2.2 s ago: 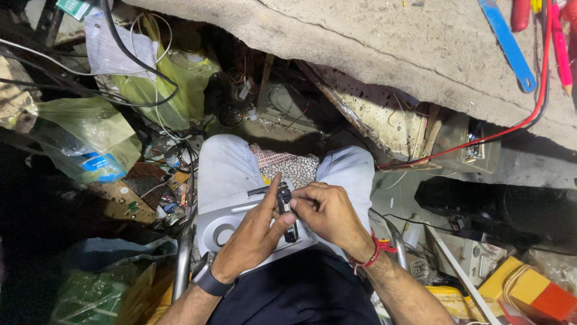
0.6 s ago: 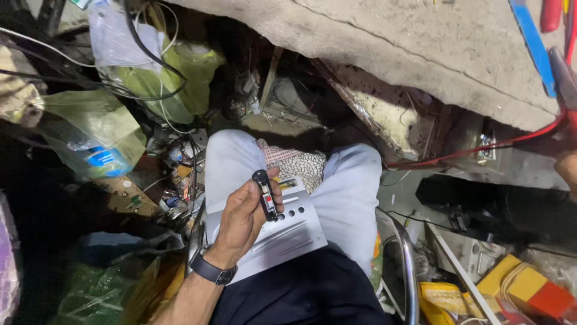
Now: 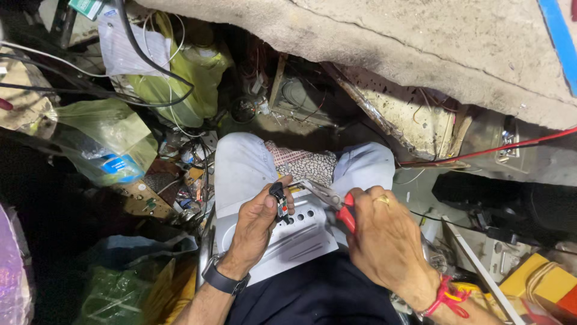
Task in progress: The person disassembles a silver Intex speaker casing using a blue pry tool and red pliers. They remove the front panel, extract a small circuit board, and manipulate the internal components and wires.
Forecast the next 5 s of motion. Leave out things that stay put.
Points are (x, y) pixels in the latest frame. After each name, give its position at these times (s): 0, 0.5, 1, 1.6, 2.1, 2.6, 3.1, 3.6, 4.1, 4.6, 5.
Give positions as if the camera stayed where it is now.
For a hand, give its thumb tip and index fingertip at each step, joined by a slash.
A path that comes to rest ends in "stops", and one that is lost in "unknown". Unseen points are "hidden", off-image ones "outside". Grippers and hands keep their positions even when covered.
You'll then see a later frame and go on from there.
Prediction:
red-handled needle-nose pliers: (335, 202) (320, 200) (321, 205) (334, 202) (321, 209) (323, 209) (321, 204) (320, 208) (323, 206) (317, 202) (314, 203)
left hand: (271, 199)/(290, 179) (274, 197)/(293, 181) (285, 206)/(298, 190) (266, 196)/(286, 183) (273, 199)/(289, 184) (271, 200)/(290, 189) (274, 198)/(287, 182) (273, 200)/(286, 186) (266, 197)/(283, 180) stops
right hand: (357, 227)/(361, 199) (329, 212)/(339, 188) (350, 212)/(353, 203) (357, 225)/(351, 195) (335, 234)/(339, 207) (339, 234)/(338, 205) (338, 232)/(341, 205) (340, 226)/(340, 203) (341, 229)/(343, 202) (330, 227)/(335, 204) (324, 217)/(330, 189)

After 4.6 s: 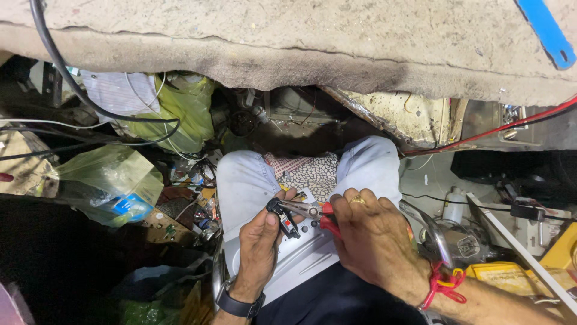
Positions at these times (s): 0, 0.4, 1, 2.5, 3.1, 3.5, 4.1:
small circuit board with black faceplate: (284, 218) (285, 218) (282, 227) (295, 228) (297, 229) (298, 233) (290, 229)
red-handled needle-nose pliers: (318, 212) (314, 215) (325, 209) (340, 212) (329, 211) (345, 212) (347, 204)
left hand: (271, 215)/(283, 193) (271, 215)/(280, 194) (272, 215)/(287, 198) (292, 219)/(300, 198) (295, 215)/(298, 194) (298, 222)/(308, 203) (285, 221)/(301, 203)
right hand: (336, 235)/(337, 212) (327, 228)/(328, 198) (344, 223)/(339, 195) (368, 227)/(356, 197) (348, 213)/(348, 198) (353, 239)/(363, 230) (378, 224)/(366, 194)

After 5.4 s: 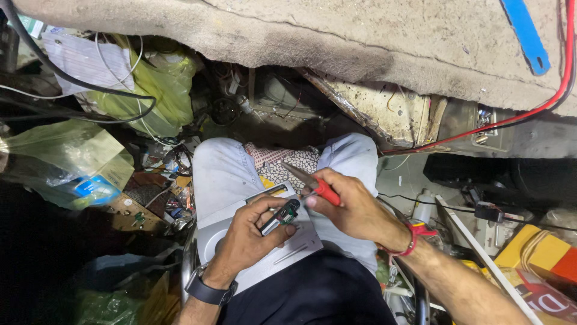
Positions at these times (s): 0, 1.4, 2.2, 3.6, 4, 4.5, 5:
small circuit board with black faceplate: (280, 217) (252, 205) (256, 208) (260, 210) (258, 209) (256, 213) (254, 205)
red-handled needle-nose pliers: (316, 184) (317, 211) (325, 200) (314, 208) (312, 211) (302, 216) (332, 193)
left hand: (292, 232)/(289, 207) (272, 215)/(263, 190) (275, 216)/(268, 194) (276, 219)/(272, 197) (280, 219)/(270, 194) (278, 216)/(271, 196) (272, 213)/(264, 189)
right hand: (309, 205)/(312, 190) (330, 229)/(330, 203) (329, 226)/(334, 212) (336, 215)/(333, 204) (328, 218)/(328, 201) (325, 214)/(330, 204) (349, 213)/(345, 194)

